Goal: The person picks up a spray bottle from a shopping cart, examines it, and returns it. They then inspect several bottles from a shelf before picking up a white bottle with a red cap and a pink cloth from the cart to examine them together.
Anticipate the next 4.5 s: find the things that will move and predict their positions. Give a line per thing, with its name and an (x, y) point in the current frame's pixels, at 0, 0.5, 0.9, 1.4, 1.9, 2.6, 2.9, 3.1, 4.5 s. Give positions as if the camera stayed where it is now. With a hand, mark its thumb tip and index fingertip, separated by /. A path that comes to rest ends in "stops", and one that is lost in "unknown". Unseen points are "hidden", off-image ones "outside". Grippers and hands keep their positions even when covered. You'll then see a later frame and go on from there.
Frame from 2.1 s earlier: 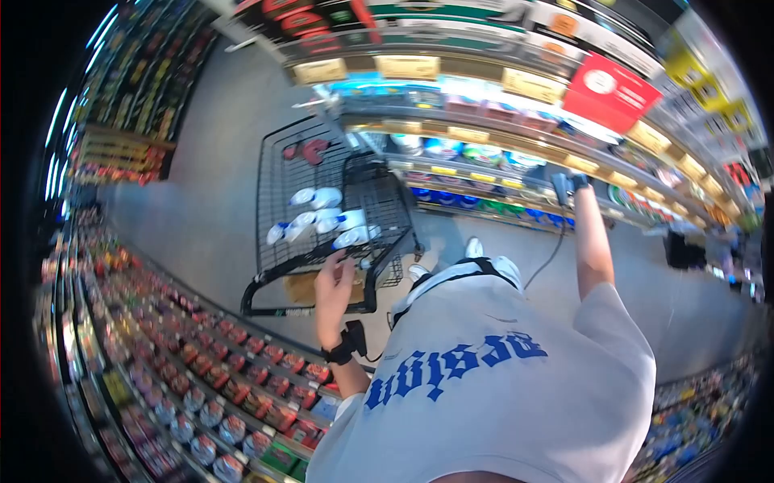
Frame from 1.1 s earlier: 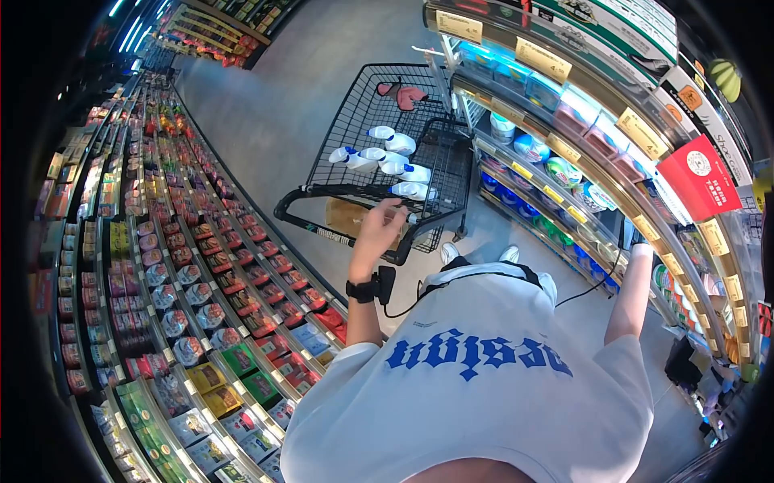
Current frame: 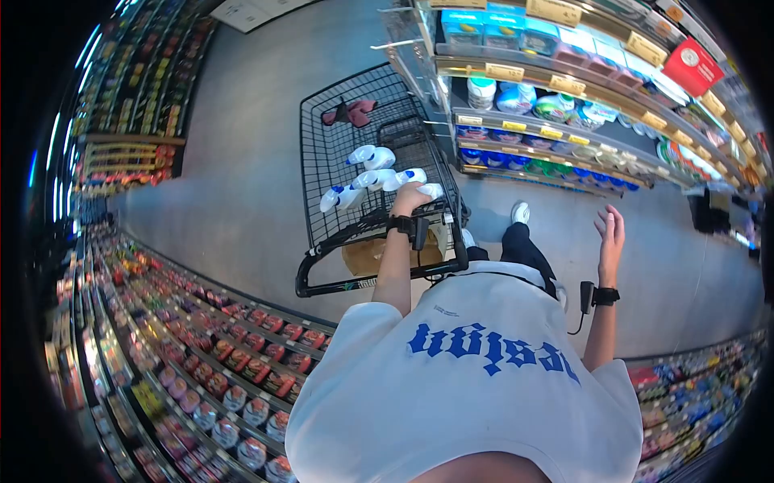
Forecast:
white spray bottle with blue collar: (429, 191) (424, 192) (410, 206) (543, 273) (694, 291) (703, 243) (689, 195) (680, 178) (644, 140)
left hand: (431, 199)/(422, 187) (434, 195)/(425, 183) (423, 204)/(405, 185) (495, 235)/(483, 208) (669, 269)/(669, 240) (680, 255)/(681, 224) (662, 212)/(670, 191) (654, 187)/(662, 166) (631, 125)/(615, 102)
right hand: (614, 215)/(609, 206) (602, 241)/(597, 230) (571, 227)/(566, 217) (551, 257)/(557, 222) (641, 296)/(643, 259) (666, 252)/(677, 234) (664, 252)/(665, 242) (652, 274)/(649, 268) (640, 327)/(637, 321)

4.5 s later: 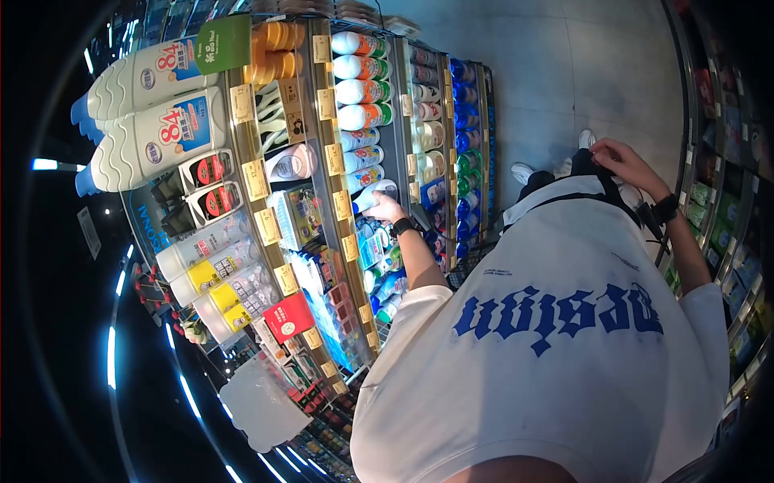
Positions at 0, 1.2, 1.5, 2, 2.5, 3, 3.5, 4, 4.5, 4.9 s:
left hand: (373, 190)/(362, 208) (365, 195)/(355, 211) (364, 198)/(361, 209) (372, 194)/(365, 189) (367, 192)/(364, 187) (365, 192)/(363, 188) (356, 198)/(356, 188) (395, 197)/(401, 187) (412, 310)/(415, 300) (418, 367)/(420, 361)
right hand: (599, 157)/(594, 153) (576, 161)/(571, 158) (577, 165)/(572, 162) (582, 163)/(578, 161) (579, 168)/(576, 165) (567, 175)/(565, 172) (550, 181)/(549, 179) (567, 151)/(564, 151) (537, 156)/(533, 158) (500, 204)/(500, 203)

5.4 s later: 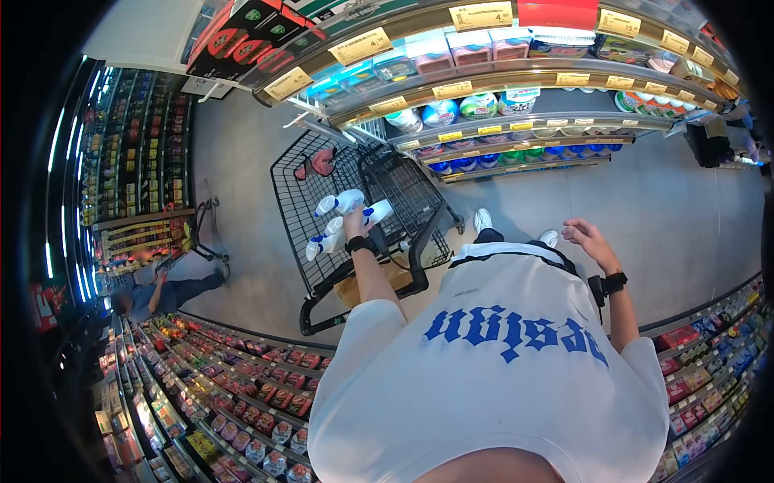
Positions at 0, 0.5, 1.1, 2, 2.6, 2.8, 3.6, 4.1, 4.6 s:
white spray bottle with blue collar: (376, 211) (373, 213) (442, 195) (664, 260) (653, 177) (639, 168) (590, 104) (589, 103) (579, 100)
left hand: (364, 204)/(358, 202) (359, 205)/(352, 208) (408, 213)/(392, 198) (694, 279)/(719, 259) (687, 187)/(680, 182) (665, 165)/(660, 157) (604, 120)/(600, 101) (600, 118)/(595, 99) (590, 112)/(583, 94)
right hand: (571, 229)/(566, 225) (583, 228)/(576, 225) (611, 230)/(604, 224) (659, 292)/(664, 245) (654, 218)/(662, 191) (651, 211)/(653, 187) (643, 256)/(639, 248) (642, 260)/(638, 252) (639, 261)/(635, 254)

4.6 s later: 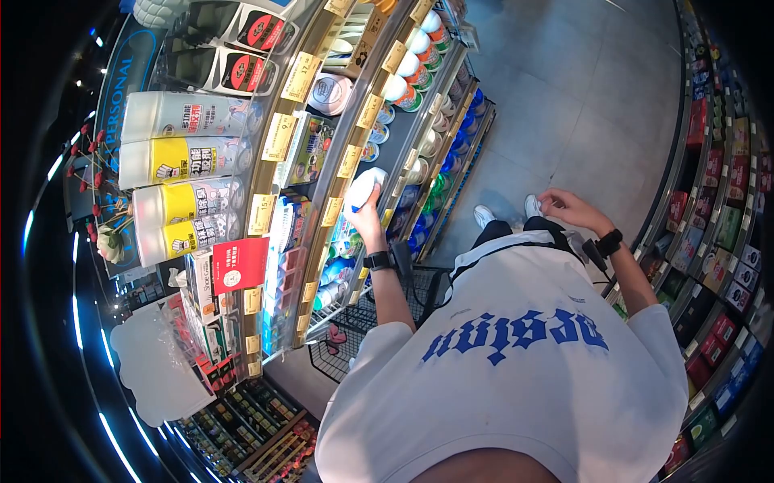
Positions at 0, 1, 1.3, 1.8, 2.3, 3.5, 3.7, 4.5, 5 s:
left hand: (376, 187)/(361, 181) (362, 182)/(372, 182) (358, 177)/(377, 172) (348, 180)/(365, 172) (347, 180)/(359, 172) (357, 366)/(360, 362) (356, 376)/(359, 373) (364, 371)/(367, 362) (356, 376)/(357, 372)
right hand: (546, 208)/(540, 202) (545, 212)/(539, 206) (551, 215)/(545, 209) (553, 216)/(548, 211) (551, 211)/(546, 206) (524, 233)/(516, 230) (503, 251)/(496, 247) (470, 299)/(468, 292) (476, 286)/(471, 280)

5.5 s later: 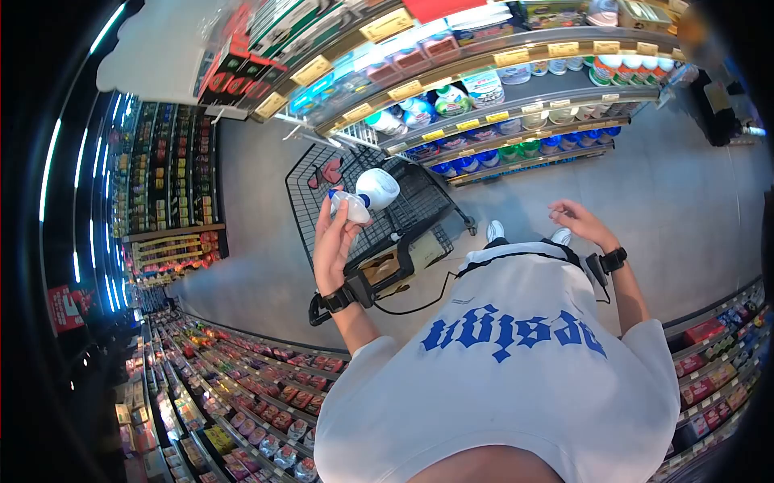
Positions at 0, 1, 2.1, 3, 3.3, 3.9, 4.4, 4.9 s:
white spray bottle with blue collar: (368, 194) (576, 113) (547, 94) (547, 80) (552, 79) (548, 72) (539, 78) (533, 80)
left hand: (344, 202)/(345, 190) (583, 105)/(573, 96) (551, 86)/(536, 74) (544, 71)/(525, 69) (558, 75)/(543, 70) (559, 70)/(542, 66) (534, 66)/(529, 64) (522, 68)/(521, 69)
right hand: (555, 217)/(551, 210) (641, 219)/(634, 213) (619, 199)/(612, 196) (643, 219)/(635, 216) (645, 219)/(637, 216) (645, 213)/(637, 210) (643, 216)/(635, 212) (642, 219)/(634, 216)

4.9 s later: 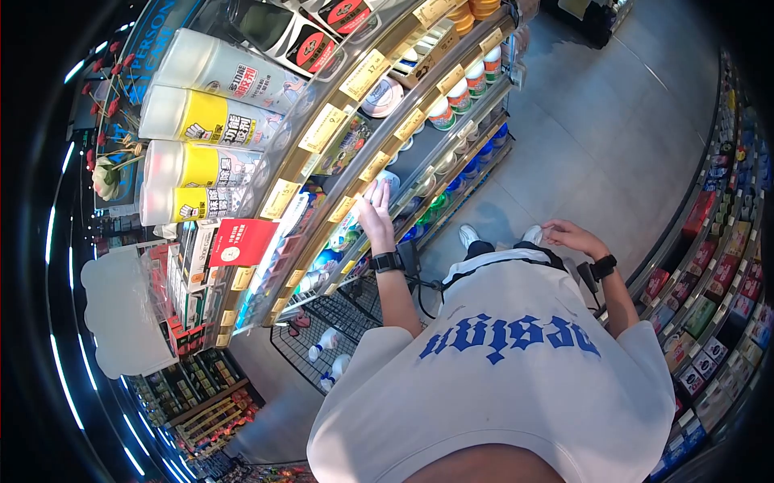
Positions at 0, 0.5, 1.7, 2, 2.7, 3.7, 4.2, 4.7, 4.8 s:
left hand: (362, 195)/(366, 188) (359, 195)/(362, 189) (353, 193)/(367, 182) (352, 190)/(371, 181) (365, 195)/(378, 192) (367, 187)/(376, 176) (360, 181)/(371, 171) (353, 173)/(363, 164) (352, 173)/(362, 165)

